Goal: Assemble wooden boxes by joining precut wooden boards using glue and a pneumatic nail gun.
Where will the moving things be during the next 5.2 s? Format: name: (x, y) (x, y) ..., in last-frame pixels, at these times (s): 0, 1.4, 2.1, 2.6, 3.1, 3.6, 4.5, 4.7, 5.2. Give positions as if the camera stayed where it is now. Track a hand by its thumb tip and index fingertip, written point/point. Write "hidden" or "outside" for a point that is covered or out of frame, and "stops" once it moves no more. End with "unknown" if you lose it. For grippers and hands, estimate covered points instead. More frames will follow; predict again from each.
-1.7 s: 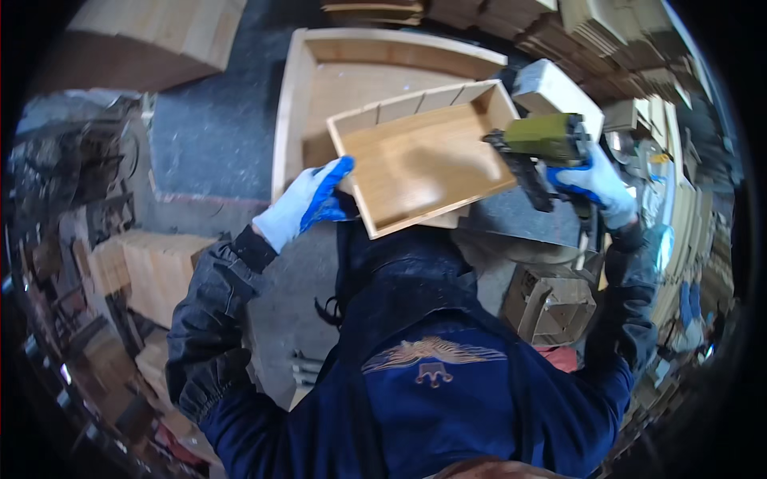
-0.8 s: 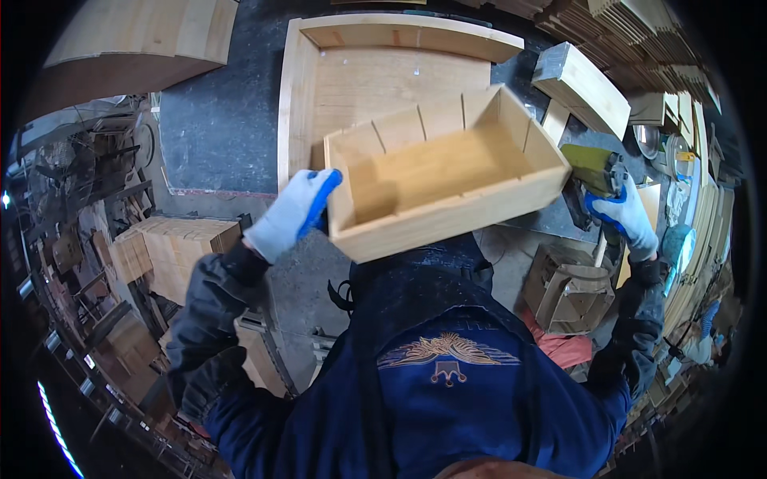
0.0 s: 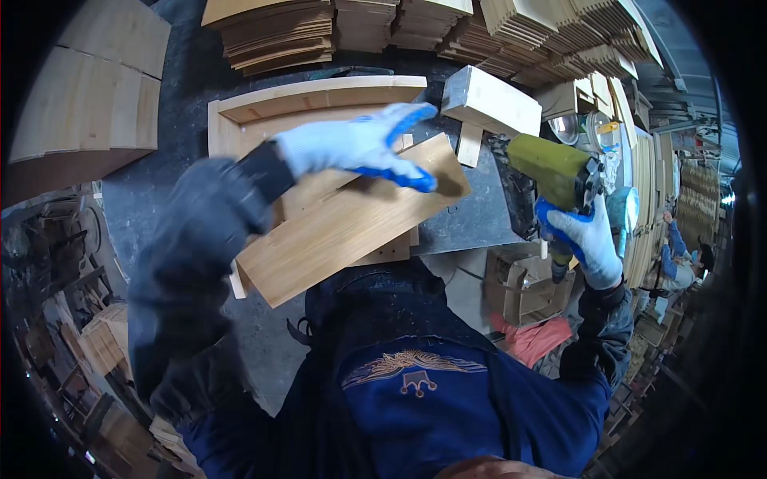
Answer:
open slotted wooden box: (348, 218) (359, 226) (360, 224) (356, 217) (341, 217) (345, 225) (363, 214) stops
olive green pneumatic nail gun: (551, 177) (524, 182) (528, 214) (520, 211) (550, 215) (333, 318) (306, 324) (314, 330) (309, 340)
left hand: (414, 186)/(426, 106) (440, 186)/(445, 156) (443, 184)/(438, 158) (439, 181)/(439, 149) (418, 157)/(429, 115) (255, 275)/(297, 232) (281, 278)/(324, 252) stops
right hand: (544, 211)/(547, 182) (522, 214)/(543, 181) (528, 247)/(547, 215) (521, 247)/(537, 217) (539, 259)/(559, 220) (323, 367)/(354, 305) (294, 378)/(316, 308) (296, 382)/(325, 317) (299, 392)/(314, 325)

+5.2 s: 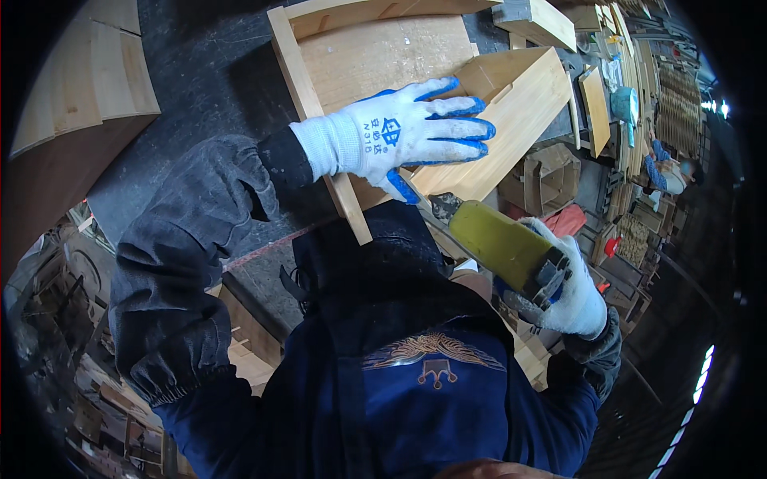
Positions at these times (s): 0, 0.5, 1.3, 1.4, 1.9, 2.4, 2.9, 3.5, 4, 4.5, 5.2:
open slotted wooden box: (503, 120) (499, 129) (495, 130) (495, 132) (492, 137) (487, 138) (482, 139) (484, 140) (482, 137) (480, 138) (481, 127)
olive green pneumatic nail gun: (503, 248) (502, 260) (502, 270) (501, 276) (499, 283) (508, 273) (529, 263) (525, 267) (523, 270) (518, 272) (561, 205)
left hand: (410, 199)/(484, 153) (414, 199)/(482, 152) (411, 199)/(479, 150) (412, 199)/(478, 150) (416, 198)/(478, 149) (410, 192)/(486, 151) (414, 194)/(490, 142) (420, 198)/(492, 142) (418, 196)/(488, 141) (416, 199)/(488, 140) (396, 199)/(412, 178)
right hand: (505, 307)/(507, 230) (503, 313)/(510, 247) (502, 311)/(507, 254) (499, 323)/(505, 263) (506, 324)/(513, 261) (503, 322)/(526, 263) (504, 310)/(524, 263) (503, 312)/(519, 262) (500, 318)/(514, 264) (499, 322)/(524, 259) (557, 225)/(564, 208)

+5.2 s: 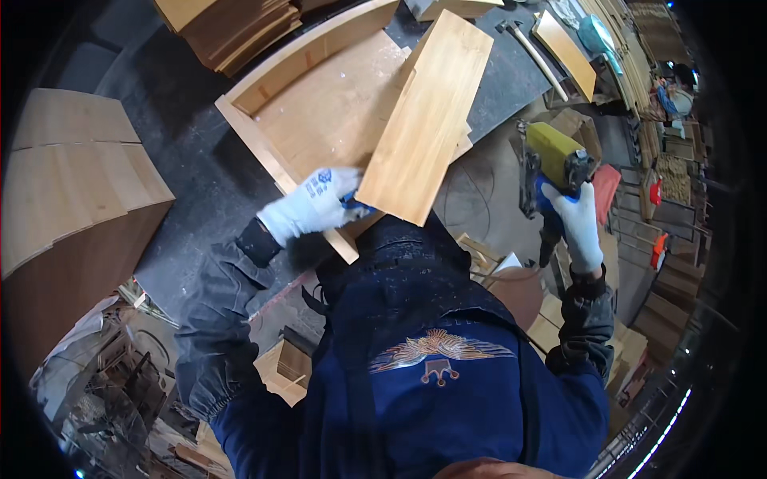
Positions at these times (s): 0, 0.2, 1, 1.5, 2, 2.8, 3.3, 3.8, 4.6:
open slotted wooden box: (422, 120) (457, 105) (521, 119) (473, 110) (469, 106) (480, 97) (493, 110) (496, 116) (495, 120)
olive green pneumatic nail gun: (551, 162) (548, 127) (500, 76) (512, 78) stops
flat metal scraper blade: hidden hidden (493, 43) (493, 43) (493, 43) (493, 43) (507, 136) (493, 130) (498, 125)
left hand: (366, 215)/(375, 192) (428, 206)/(423, 182) (478, 107)/(456, 81) (406, 104)/(375, 84) (383, 162)/(335, 136) (444, 136)/(398, 21) (478, 182)/(398, 55) stops
right hand: (545, 183)/(547, 163) (546, 139)/(547, 130) (503, 75)/(502, 49) (452, 84)/(454, 69) (453, 74)/(451, 60) (517, 57)/(506, 50) (567, 197)/(541, 113) (541, 191)/(534, 118) (541, 187)/(547, 119)

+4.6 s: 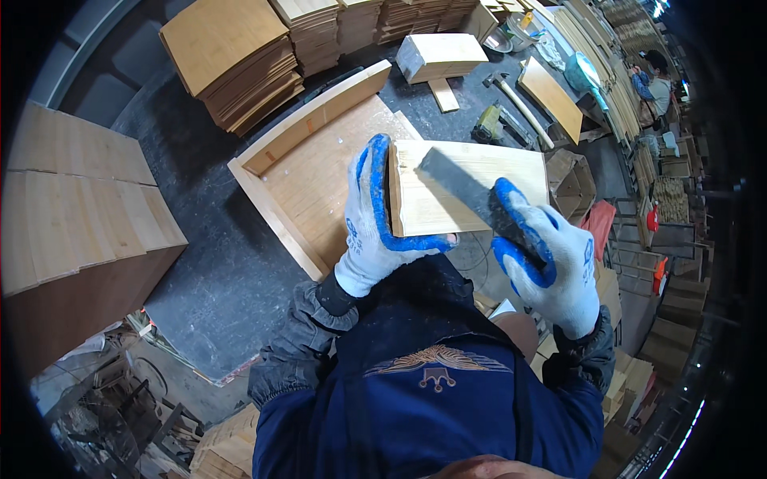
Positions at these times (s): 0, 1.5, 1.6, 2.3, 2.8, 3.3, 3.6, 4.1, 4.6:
open slotted wooden box: (467, 189) (400, 211) (407, 204) (476, 208) (476, 208) (476, 208) (435, 177) (430, 176) (400, 186)
flat metal scraper blade: (470, 194) hidden hidden hidden hidden hidden hidden hidden (451, 132)
dark metal pliers: hidden hidden hidden (416, 5) (481, 131) (387, 120) (379, 108) (369, 112) (371, 58)
left hand: (455, 244)/(384, 142) (369, 253)/(292, 203) (381, 253)/(289, 212) (549, 258)/(506, 170) (531, 161)/(502, 107) (396, 252)/(311, 269) (383, 213)/(323, 203) (359, 214)/(325, 200) (349, 220)/(334, 216)
right hand: (505, 248)/(508, 188) (379, 68)/(373, 59) (343, 67)/(343, 61) (481, 13)/outside (538, 174)/(510, 85) (435, 99)/(370, 87) (425, 85)/(361, 79) (407, 83)/(350, 85) (377, 69)/(369, 53)

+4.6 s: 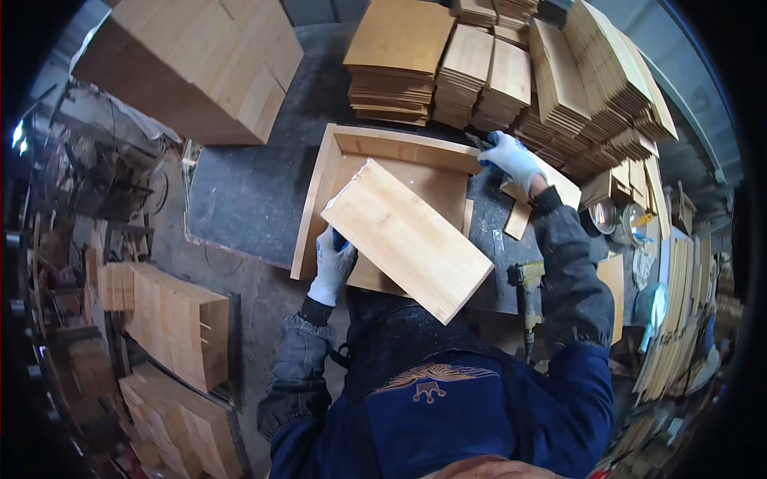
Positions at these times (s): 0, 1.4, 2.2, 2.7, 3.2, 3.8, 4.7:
open slotted wooden box: (407, 242) (366, 235) (363, 212) (363, 208) (369, 215) (357, 212) (357, 212)
blue toothbrush: (638, 236) (638, 236) (638, 236) (638, 236) (638, 236) (601, 212) (488, 158)
left hand: (357, 232)/(353, 220) (307, 234)/(296, 212) (342, 286)/(347, 282) (338, 288)/(344, 289) (340, 297)/(342, 291) (333, 279)/(333, 275) (353, 284)/(352, 277)
right hand: (480, 156)/(488, 141) (405, 248)/(422, 219) (395, 240)/(418, 213) (416, 191)/(414, 182) (521, 206)/(536, 184) (625, 230)/(629, 224) (526, 200)/(523, 173)

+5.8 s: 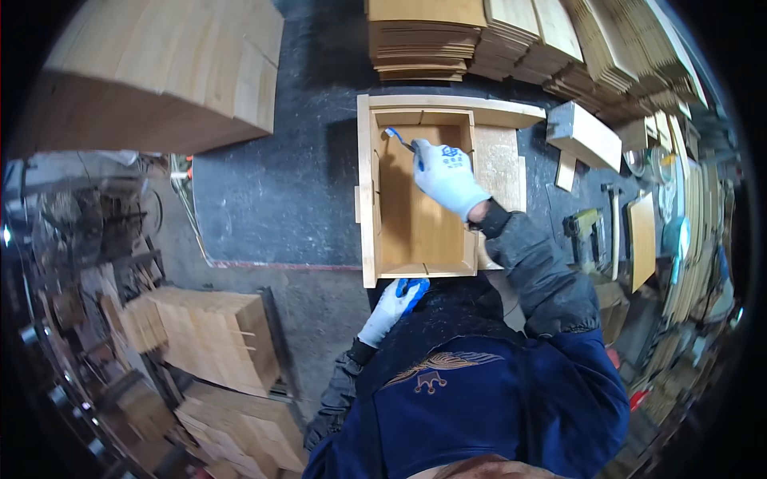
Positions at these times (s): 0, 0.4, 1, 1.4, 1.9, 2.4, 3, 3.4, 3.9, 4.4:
blue toothbrush: (405, 143) (397, 138) (401, 124) (390, 130) (450, 144) (462, 258) (464, 251) (462, 260) (455, 258) (453, 253)
left hand: (421, 287)/(423, 283) (399, 279)/(404, 277) (385, 285)/(393, 269) (391, 283)/(399, 264) (408, 295)/(412, 278) (413, 285)/(425, 280) (430, 296)/(446, 276) (432, 296)/(450, 279) (426, 297)/(435, 278) (421, 287)/(427, 274)
right hand: (418, 153)/(419, 153) (409, 137)/(397, 144) (418, 142)/(412, 138) (405, 161)/(404, 142) (485, 177)/(473, 158) (476, 274)/(473, 263) (471, 242)/(478, 235) (475, 255)/(481, 251) (469, 261)/(472, 255) (464, 249)/(465, 240)

